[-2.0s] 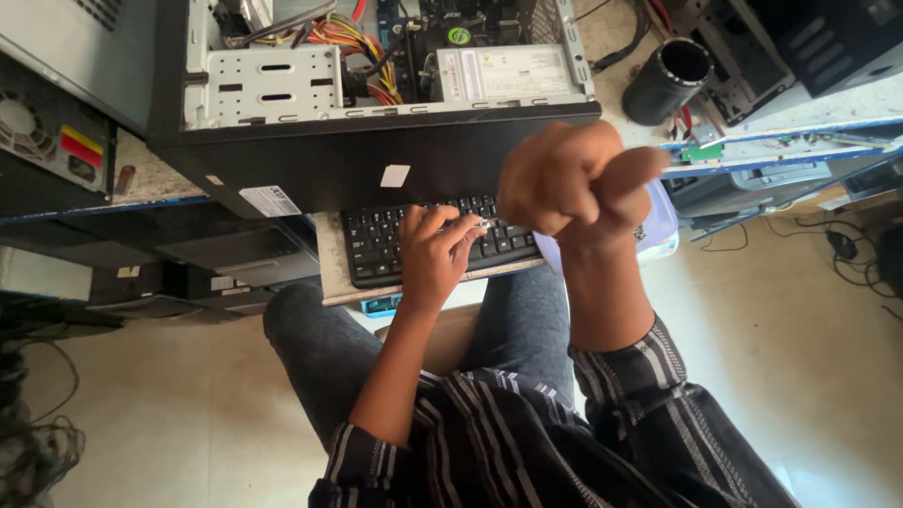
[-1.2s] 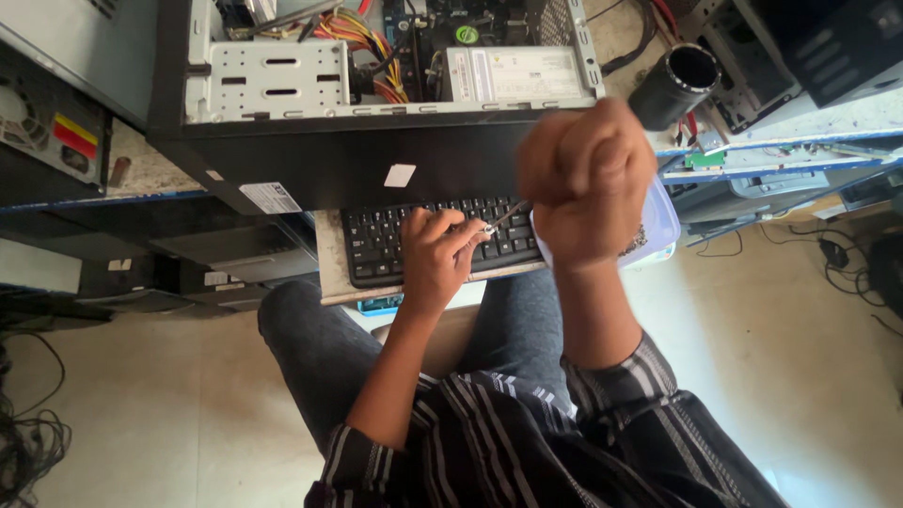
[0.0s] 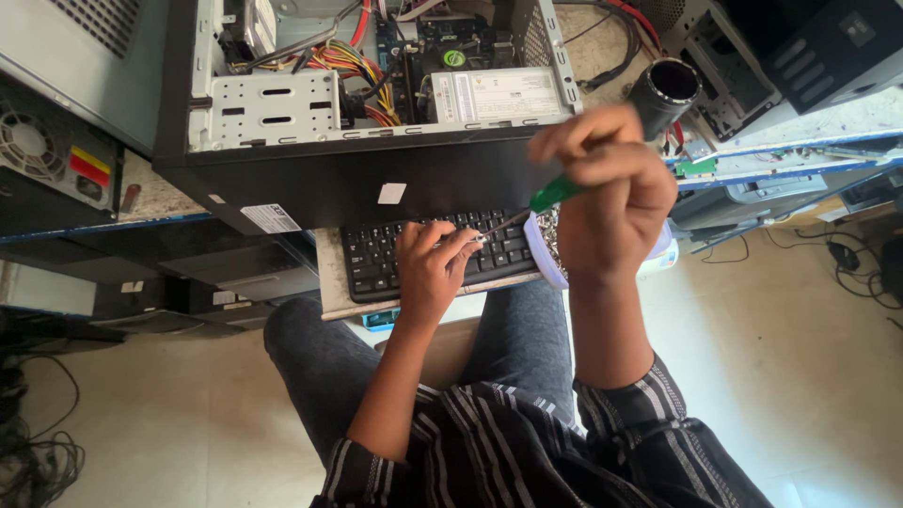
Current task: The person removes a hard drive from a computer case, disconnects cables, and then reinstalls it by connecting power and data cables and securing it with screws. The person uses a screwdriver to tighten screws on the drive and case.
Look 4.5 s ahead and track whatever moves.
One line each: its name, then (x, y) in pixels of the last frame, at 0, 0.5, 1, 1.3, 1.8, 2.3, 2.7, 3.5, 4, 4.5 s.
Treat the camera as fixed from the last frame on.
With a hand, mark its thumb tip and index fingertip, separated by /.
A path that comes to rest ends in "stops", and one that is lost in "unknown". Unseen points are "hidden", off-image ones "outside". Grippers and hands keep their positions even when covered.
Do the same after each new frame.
green-handled screwdriver: (538, 205) (555, 188) (545, 198) (545, 196) (552, 190) (554, 199) (549, 196) (566, 252) (655, 264) (585, 261)
left hand: (480, 244)/(474, 229) (480, 244)/(475, 230) (482, 244)/(475, 230) (482, 244)/(476, 229) (481, 244)/(480, 224) (490, 240)/(483, 225) (487, 239)/(483, 223) (476, 249)/(467, 220) (480, 243)/(476, 234) (438, 245)/(423, 234)
right hand: (589, 166)/(579, 164) (600, 177)/(595, 135) (577, 214)/(578, 166) (571, 199)/(582, 162) (589, 174)/(584, 142) (563, 185)/(573, 159) (578, 179)/(580, 156) (484, 245)/(485, 229) (564, 238)/(567, 207) (491, 271)/(496, 248)

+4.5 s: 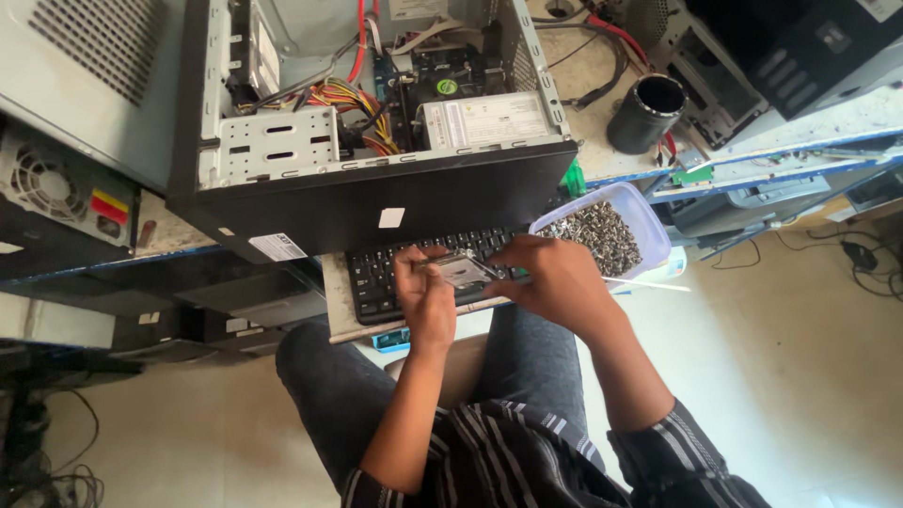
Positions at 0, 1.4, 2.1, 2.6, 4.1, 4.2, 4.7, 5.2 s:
green-handled screwdriver: (581, 274) (599, 260) (594, 249) (594, 250) (586, 212) (570, 215) (535, 247) (528, 238)
left hand: (440, 263)/(426, 253) (489, 276)/(476, 267) stops
right hand: (491, 287)/(495, 264) (744, 249)/(701, 231) (720, 232)/(679, 225) (717, 229)/(676, 225) (595, 188)/(641, 154) (570, 202)/(618, 157) (559, 243)/(556, 209) (531, 229)/(538, 207)

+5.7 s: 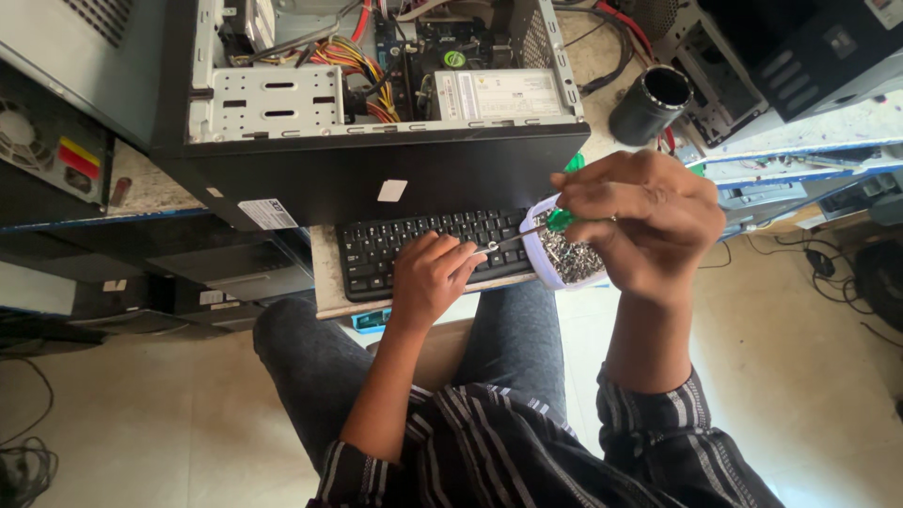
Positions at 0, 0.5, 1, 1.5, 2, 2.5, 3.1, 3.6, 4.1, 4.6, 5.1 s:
green-handled screwdriver: (556, 222) (553, 204) (571, 173) (574, 173) (576, 173) (552, 213) (556, 217) (537, 220) (617, 161) (571, 151) (545, 147)
small hard drive in metal bracket: (470, 254) (471, 257) (471, 258) (471, 252) (471, 258) (473, 263) (472, 247) (477, 239) (477, 236) (475, 236) (480, 230)
left hand: (485, 258)/(472, 250) (485, 261)/(473, 252) (484, 262)/(474, 252) (483, 257)/(472, 248) (485, 262)/(473, 252) (483, 266)/(476, 256) (469, 256)/(484, 232) (490, 239)/(487, 219) (494, 236)/(488, 224) (495, 236)/(488, 223) (500, 232)/(497, 219)
right hand: (562, 215)/(574, 194) (607, 177)/(583, 181) (651, 158)/(602, 167) (665, 214)/(607, 253) (622, 162)/(612, 150) (595, 185)/(607, 169) (588, 202)/(589, 190) (513, 235)/(513, 228) (554, 196)/(554, 193) (523, 186)/(527, 178) (518, 193)/(518, 186)

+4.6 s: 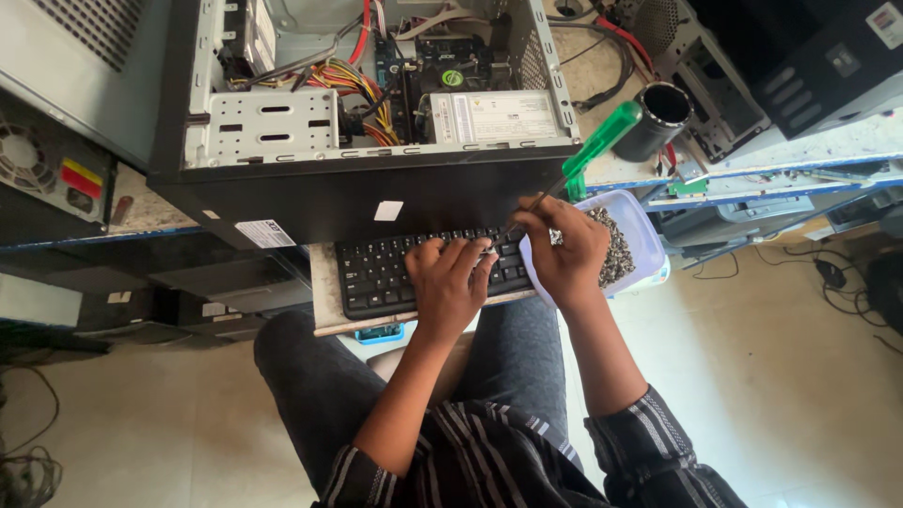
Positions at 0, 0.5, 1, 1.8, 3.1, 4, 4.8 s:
green-handled screwdriver: (569, 172) (542, 168) (544, 185) (550, 172) (526, 206) stops
right hand: (521, 207)/(524, 199) (516, 214)/(515, 207) (580, 118)/(573, 92) (521, 141)/(565, 91) (557, 126)/(542, 126) (617, 139)/(581, 164) (605, 128)/(563, 169)

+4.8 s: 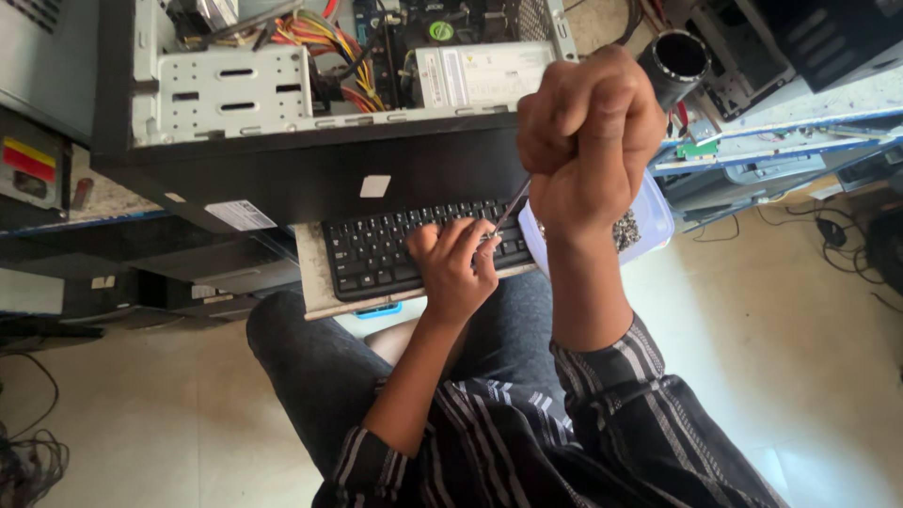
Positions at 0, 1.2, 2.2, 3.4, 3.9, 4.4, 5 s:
green-handled screwdriver: (532, 176) (547, 123) (562, 130) (560, 122) (555, 115) (572, 121) (567, 124)
right hand: (623, 86)/(570, 135) (552, 43)/(561, 25) (570, 70)/(583, 6) (593, 41)/(574, 5) (601, 48)/(576, 4) (602, 48)/outside (605, 54)/(610, 11)

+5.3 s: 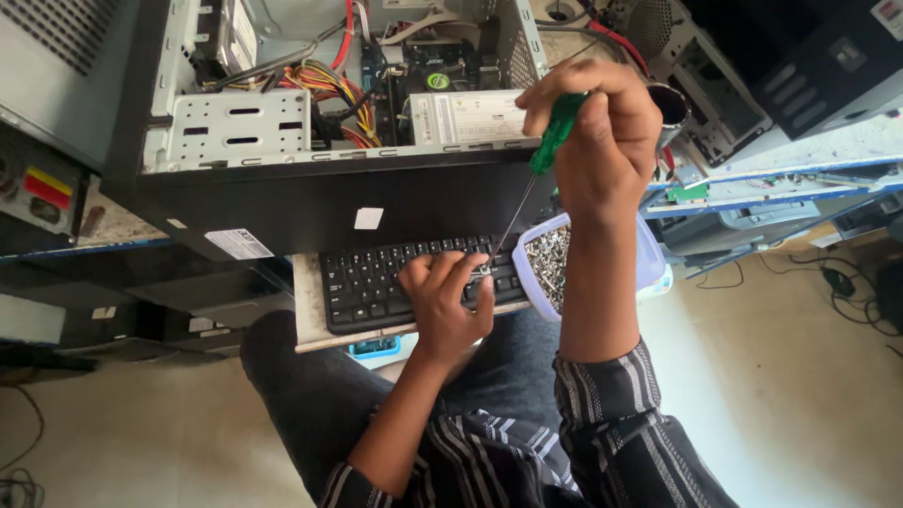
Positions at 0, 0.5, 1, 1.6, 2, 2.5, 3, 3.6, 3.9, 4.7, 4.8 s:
green-handled screwdriver: (539, 167) (537, 184) (540, 172) (528, 180) (532, 169) (517, 168) (524, 159) (610, 277) (585, 269) (574, 271) (577, 269)
left hand: (488, 278)/(484, 259) (492, 278)/(481, 266) (486, 276)/(484, 257) (481, 272)/(482, 256) (481, 271)/(482, 258) (483, 269)/(482, 255) (483, 269)/(481, 256) (483, 270)/(468, 257) stops
right hand: (593, 107)/(567, 81) (581, 158)/(558, 113) (569, 142)/(566, 92) (515, 126)/(557, 89) (526, 120)/(542, 73) (519, 120)/(522, 72) (552, 109)/(541, 55) (503, 290)/(509, 262) (492, 277)/(508, 258) (497, 274)/(493, 263) (503, 266)/(498, 254)

